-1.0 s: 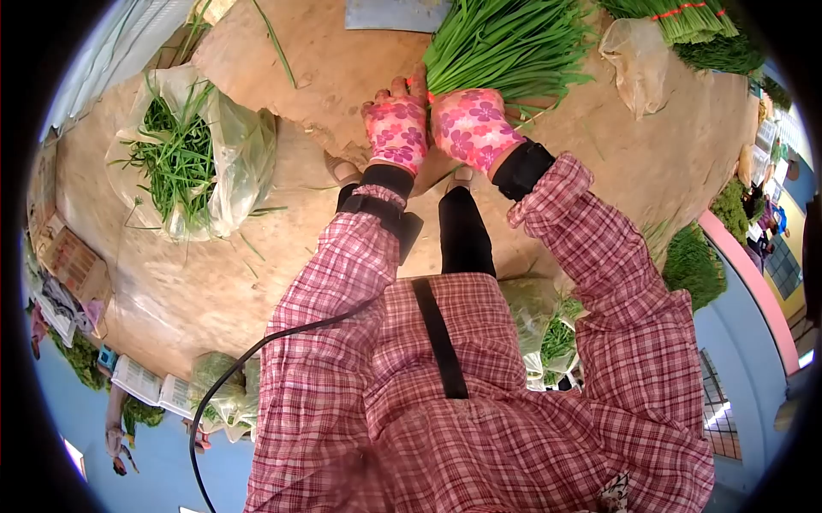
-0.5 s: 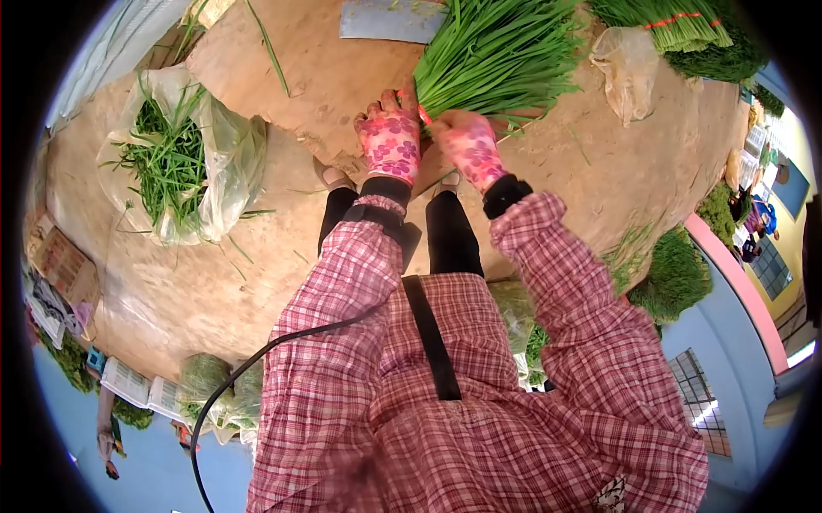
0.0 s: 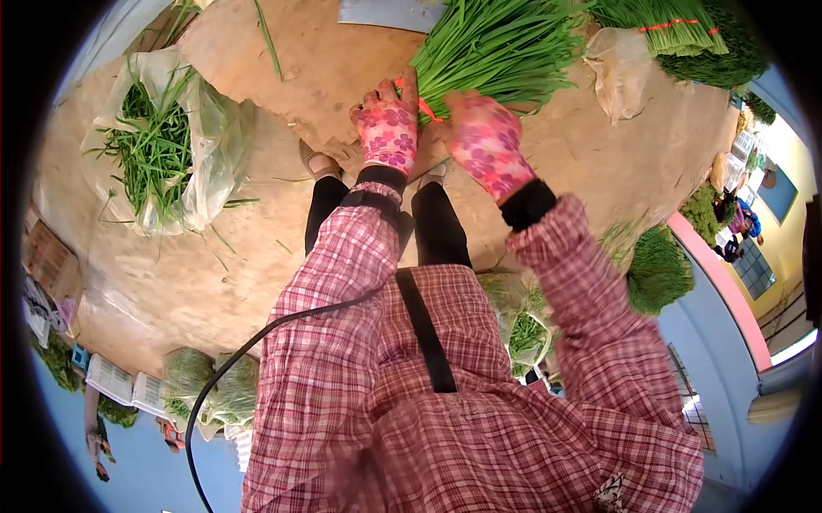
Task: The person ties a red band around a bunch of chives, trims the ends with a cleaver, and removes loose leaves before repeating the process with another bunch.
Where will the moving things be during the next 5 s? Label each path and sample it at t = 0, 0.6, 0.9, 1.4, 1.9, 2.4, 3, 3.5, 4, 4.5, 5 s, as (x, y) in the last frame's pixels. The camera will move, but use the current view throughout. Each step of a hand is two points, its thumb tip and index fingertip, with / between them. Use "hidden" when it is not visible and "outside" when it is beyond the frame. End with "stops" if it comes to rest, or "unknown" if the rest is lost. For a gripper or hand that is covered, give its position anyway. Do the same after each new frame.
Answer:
bunch of green chives: (475, 58) (475, 64) (480, 53) (479, 60) (478, 56) (479, 54) (479, 58) (480, 58) (479, 63) (503, 83) (489, 70)
red band: (425, 109) (425, 106) (423, 102) (425, 108) (424, 101) (422, 104) (422, 103) (423, 103) (426, 101) (476, 146) (474, 148)
left hand: (402, 113)/(405, 71) (402, 110)/(407, 71) (409, 124)/(406, 67) (414, 119)/(409, 65) (408, 121)/(402, 67) (412, 129)/(403, 69) (410, 117)/(404, 69) (406, 117)/(404, 66) (399, 93)/(403, 99) (455, 141)/(449, 134) (476, 150)/(462, 133)
right hand: (446, 118)/(451, 113) (447, 121)/(443, 128) (441, 124)/(443, 118) (435, 128)/(439, 121) (428, 120)/(431, 131) (450, 126)/(452, 119) (420, 120)/(427, 124) (427, 116)/(431, 126) (440, 116)/(432, 114) (473, 163)/(469, 141) (490, 107)/(494, 88)

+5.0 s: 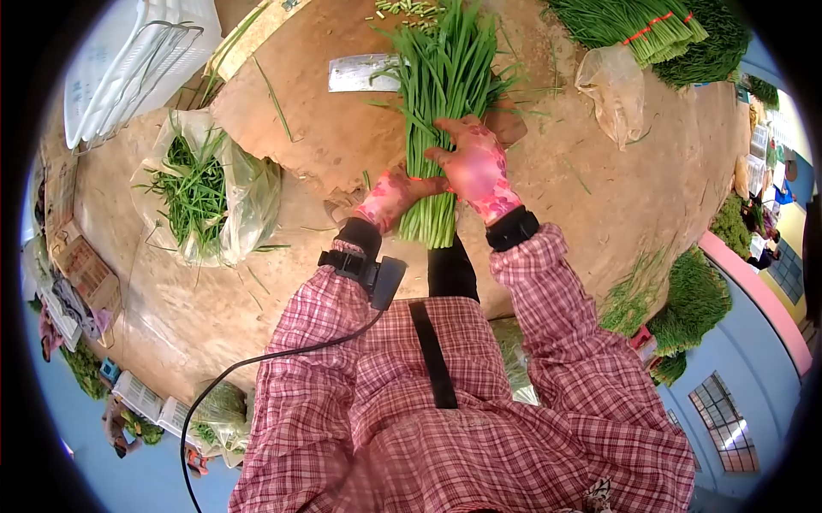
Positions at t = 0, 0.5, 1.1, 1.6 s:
bunch of green chives: (443, 115) (441, 126) (446, 121) (483, 142)
red band: (444, 185) (430, 183) (434, 181) (470, 220)
loose chive leaf: hidden (452, 135) (480, 207) hidden
left hand: (443, 185)/(435, 174) (438, 196)/(432, 161) (443, 192)/(428, 155) (462, 175)/(465, 173)
right hand: (444, 146)/(446, 130) (464, 168)/(463, 161) (497, 210)/(507, 192) (471, 219)/(479, 195)

